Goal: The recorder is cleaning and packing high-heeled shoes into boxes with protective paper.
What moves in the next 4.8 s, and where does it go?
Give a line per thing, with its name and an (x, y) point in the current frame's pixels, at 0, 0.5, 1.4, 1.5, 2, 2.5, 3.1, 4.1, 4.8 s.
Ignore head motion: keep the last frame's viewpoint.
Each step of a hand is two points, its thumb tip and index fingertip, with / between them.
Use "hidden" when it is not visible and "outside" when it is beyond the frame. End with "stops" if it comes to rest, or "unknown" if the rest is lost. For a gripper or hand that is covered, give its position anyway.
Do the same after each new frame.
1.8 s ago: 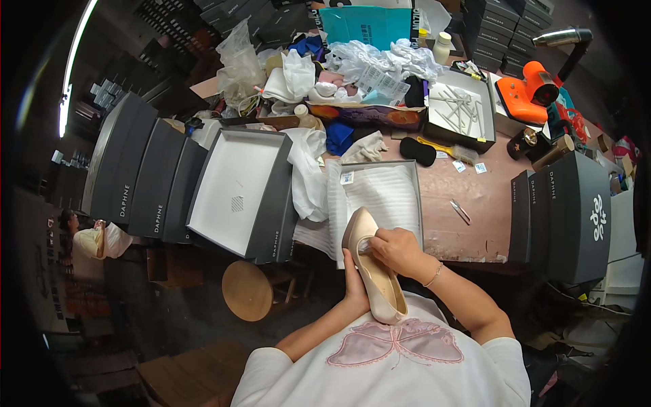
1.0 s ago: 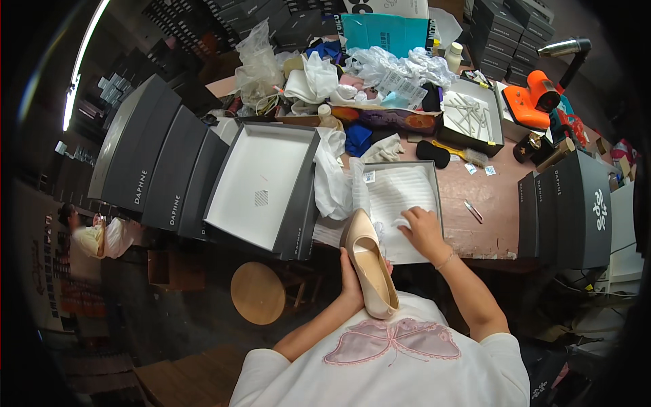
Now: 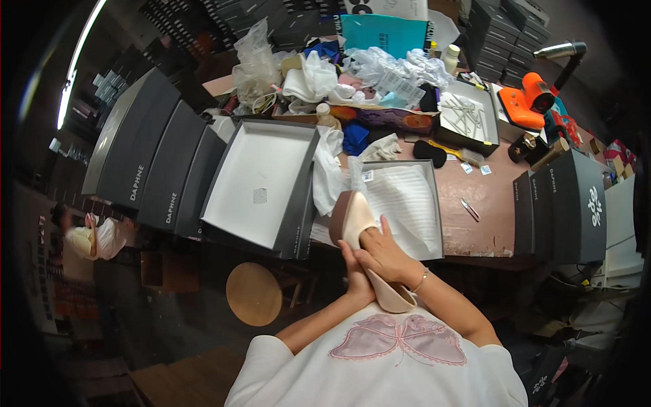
beige high-heeled shoe: (368, 251) (408, 266) (353, 328) (345, 349) (386, 370) (347, 340) (334, 343) (345, 292) (362, 267)
left hand: (335, 242)/(370, 229) (366, 229)/(373, 221) (357, 341)/(340, 309) (352, 364)/(331, 333) (365, 397)/(353, 377) (314, 310)/(314, 302) (317, 287)/(312, 297) (308, 284)/(349, 269) (331, 253)/(372, 251)
right hand: (354, 252)/(361, 243) (395, 262)/(396, 252) (377, 315)/(363, 293) (360, 349)/(355, 311) (380, 399)/(356, 375) (359, 378)/(358, 340) (306, 338)/(319, 333) (391, 281)/(380, 264) (390, 243)/(395, 230)

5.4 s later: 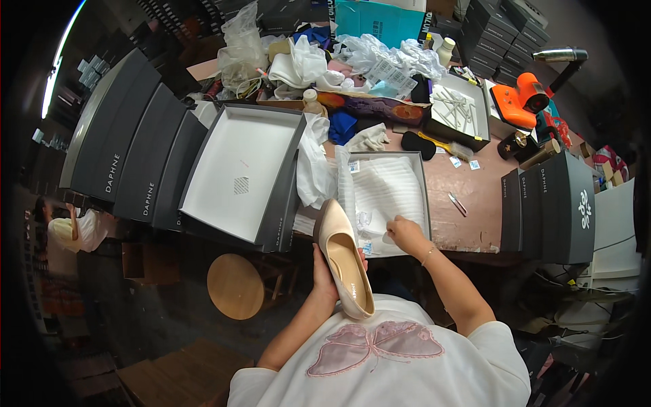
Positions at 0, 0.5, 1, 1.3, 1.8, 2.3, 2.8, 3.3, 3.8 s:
beige high-heeled shoe: (343, 259) (354, 257) (341, 265) (338, 267) (355, 258) (339, 269) (356, 262) (368, 262) (363, 260)
small crumpled paper wad: (363, 219) (363, 219) (363, 219) (363, 219) (362, 221) (362, 222) (358, 257) (357, 250) (357, 243)
white foam toe insert: (391, 234) (354, 248) (337, 248) (332, 249) hidden hidden hidden hidden hidden
white foam toe insert: hidden hidden (383, 217) (382, 220) (356, 242) (332, 253) (352, 244) hidden hidden
left hand: (313, 244)/(353, 242) (324, 234)/(360, 233) (310, 249)/(354, 253) (307, 251)/(350, 253) (346, 246)/(363, 243) (310, 258)/(350, 258) (330, 245)/(362, 243) (343, 243)/(375, 243) (338, 243)/(369, 239)
right hand: (392, 231)/(391, 225) (367, 264)/(368, 261) (379, 223)/(384, 214) (381, 227)/(384, 217) (356, 236)/(360, 213) (366, 224)/(362, 208) (366, 266)/(363, 254) (361, 262)/(354, 246) (367, 247)/(363, 235)

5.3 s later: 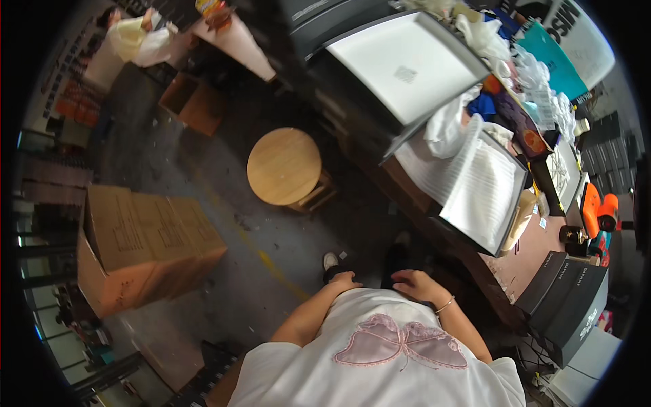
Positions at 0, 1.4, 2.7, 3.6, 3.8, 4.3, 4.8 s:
large orange plastic bag: hidden (432, 182) (441, 185) (439, 185) (421, 198) (387, 236) (367, 243)
left hand: (362, 286)/(353, 275) (344, 310)/(325, 294) (347, 309)/(328, 294) (343, 309)/(325, 293) (343, 307)/(325, 291) (344, 278)/(330, 266) (341, 271)/(339, 271)
right hand: (396, 286)/(394, 276) (426, 222)/(434, 224) (490, 235)/(484, 236) (471, 210)/(470, 215) (445, 237)/(447, 241) (361, 299)/(366, 300) (335, 316)/(337, 314)

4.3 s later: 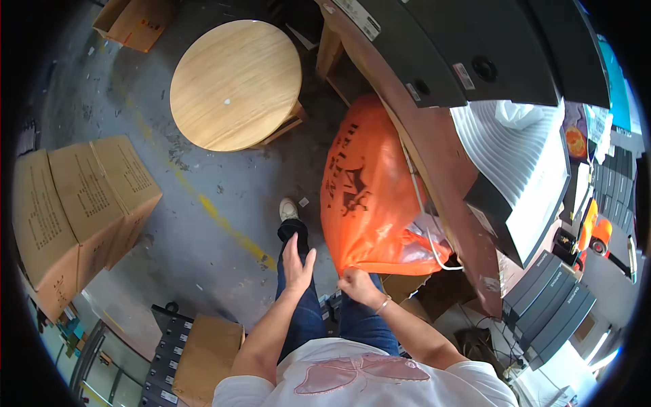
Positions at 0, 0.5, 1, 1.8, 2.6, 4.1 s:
large orange plastic bag: (374, 193) (342, 193) (333, 203) (326, 203) (331, 204) (334, 208)
bundle of white tissue paper: hidden (394, 212) (394, 212) (394, 212) (353, 206) (344, 218)
left hand: (317, 254)/(297, 235) (310, 237)/(307, 235) (329, 206)/(339, 182) (309, 244)/(280, 232) (299, 233)/(293, 237) (309, 236)/(307, 235)
right hand: (340, 282)/(345, 283) (303, 299)/(304, 294) (402, 193)/(411, 178) (345, 186)/(350, 174) (370, 200)/(374, 187) (348, 183)/(349, 169)

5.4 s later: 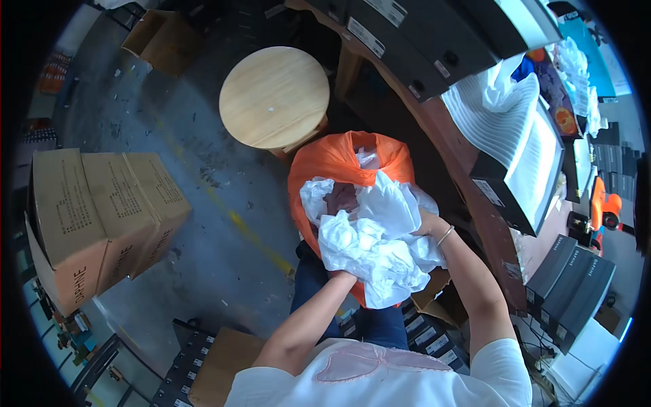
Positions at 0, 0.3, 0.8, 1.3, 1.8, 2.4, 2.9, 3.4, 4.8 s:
bundle of white tissue paper: (378, 242) (405, 250) (454, 277) (341, 250) (70, 120) hidden hidden hidden hidden
left hand: (370, 236)/(359, 229) (398, 259)/(384, 244) (434, 297)/(419, 269) (329, 283)/(314, 239) (91, 142)/(100, 121) unknown
right hand: (394, 234)/(391, 213) (421, 247)/(417, 226) (476, 292)/(473, 261) (378, 283)/(366, 216) (81, 90)/(89, 79) unknown

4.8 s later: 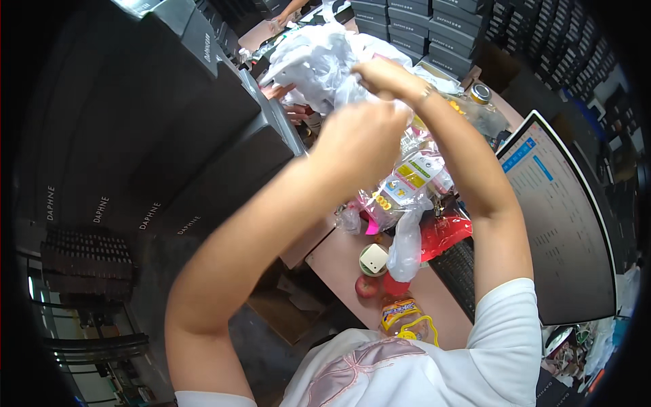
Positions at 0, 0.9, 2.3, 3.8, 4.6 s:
bundle of white tissue paper: (325, 66) (345, 80) hidden hidden hidden
left hand: (390, 140)/(392, 121) (347, 343)/(349, 322) outside outside outside
right hand: (366, 88)/(358, 82) (374, 156)/(366, 120) outside outside outside

